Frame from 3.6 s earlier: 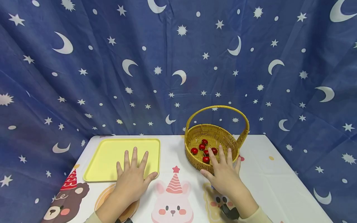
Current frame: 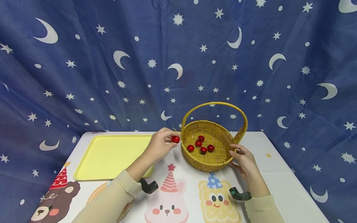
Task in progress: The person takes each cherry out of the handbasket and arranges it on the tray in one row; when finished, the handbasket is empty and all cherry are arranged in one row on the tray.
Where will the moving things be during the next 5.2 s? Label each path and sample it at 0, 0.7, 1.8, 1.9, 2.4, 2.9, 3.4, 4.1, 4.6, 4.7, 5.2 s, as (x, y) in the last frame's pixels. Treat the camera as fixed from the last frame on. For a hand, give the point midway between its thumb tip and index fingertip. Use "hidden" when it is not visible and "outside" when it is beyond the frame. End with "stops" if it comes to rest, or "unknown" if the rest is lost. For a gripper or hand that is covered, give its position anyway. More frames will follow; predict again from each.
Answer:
red cherry: (175, 139) (149, 149) stops
red cherry: (203, 150) (203, 150) (203, 150) (203, 150) (205, 149) (207, 146) (197, 147) (138, 149) stops
left hand: (178, 140) (151, 150) (200, 149) (204, 150) (206, 150) (209, 150) (201, 149) (141, 151) stops

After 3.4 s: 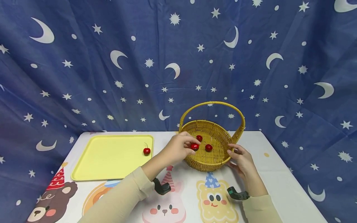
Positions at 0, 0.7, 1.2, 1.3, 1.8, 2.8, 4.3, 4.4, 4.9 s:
red cherry: (195, 146) (135, 149) stops
red cherry: (209, 148) (209, 148) (209, 148) (209, 148) (209, 148) (209, 148) (202, 143) (195, 142) (138, 142)
left hand: (198, 148) (138, 151) (139, 153) (139, 153) (139, 151) (200, 147) (204, 144) (197, 143) (141, 143)

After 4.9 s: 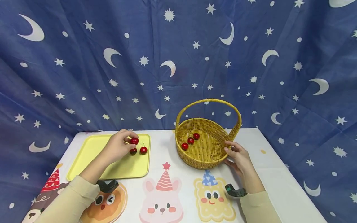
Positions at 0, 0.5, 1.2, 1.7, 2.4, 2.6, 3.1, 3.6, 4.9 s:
red cherry: (134, 141) (123, 150) stops
red cherry: (191, 141) (191, 141) (191, 141) (191, 141) (191, 141) (193, 142) (197, 143) (199, 142) (124, 140)
left hand: (137, 142) (125, 151) (124, 151) (153, 147) (197, 141) (198, 139) (196, 144) (200, 143) (127, 141)

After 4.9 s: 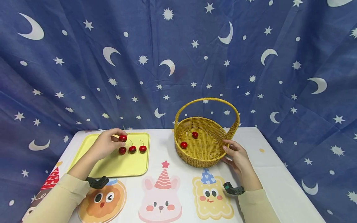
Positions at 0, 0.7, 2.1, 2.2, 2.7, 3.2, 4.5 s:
red cherry: (123, 138) (111, 149) stops
red cherry: (195, 135) (195, 135) (195, 135) (195, 135) (195, 135) (195, 134) (201, 138)
left hand: (126, 140) (115, 152) (183, 142) (190, 142) (203, 138) (199, 138) (203, 140)

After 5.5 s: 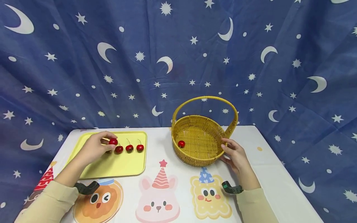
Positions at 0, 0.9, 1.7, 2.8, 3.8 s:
red cherry: (113, 142) (97, 150) stops
red cherry: (181, 144) (181, 144) hidden (195, 142) (97, 139)
left hand: (117, 142) (103, 141) (191, 143) (196, 144) (102, 140)

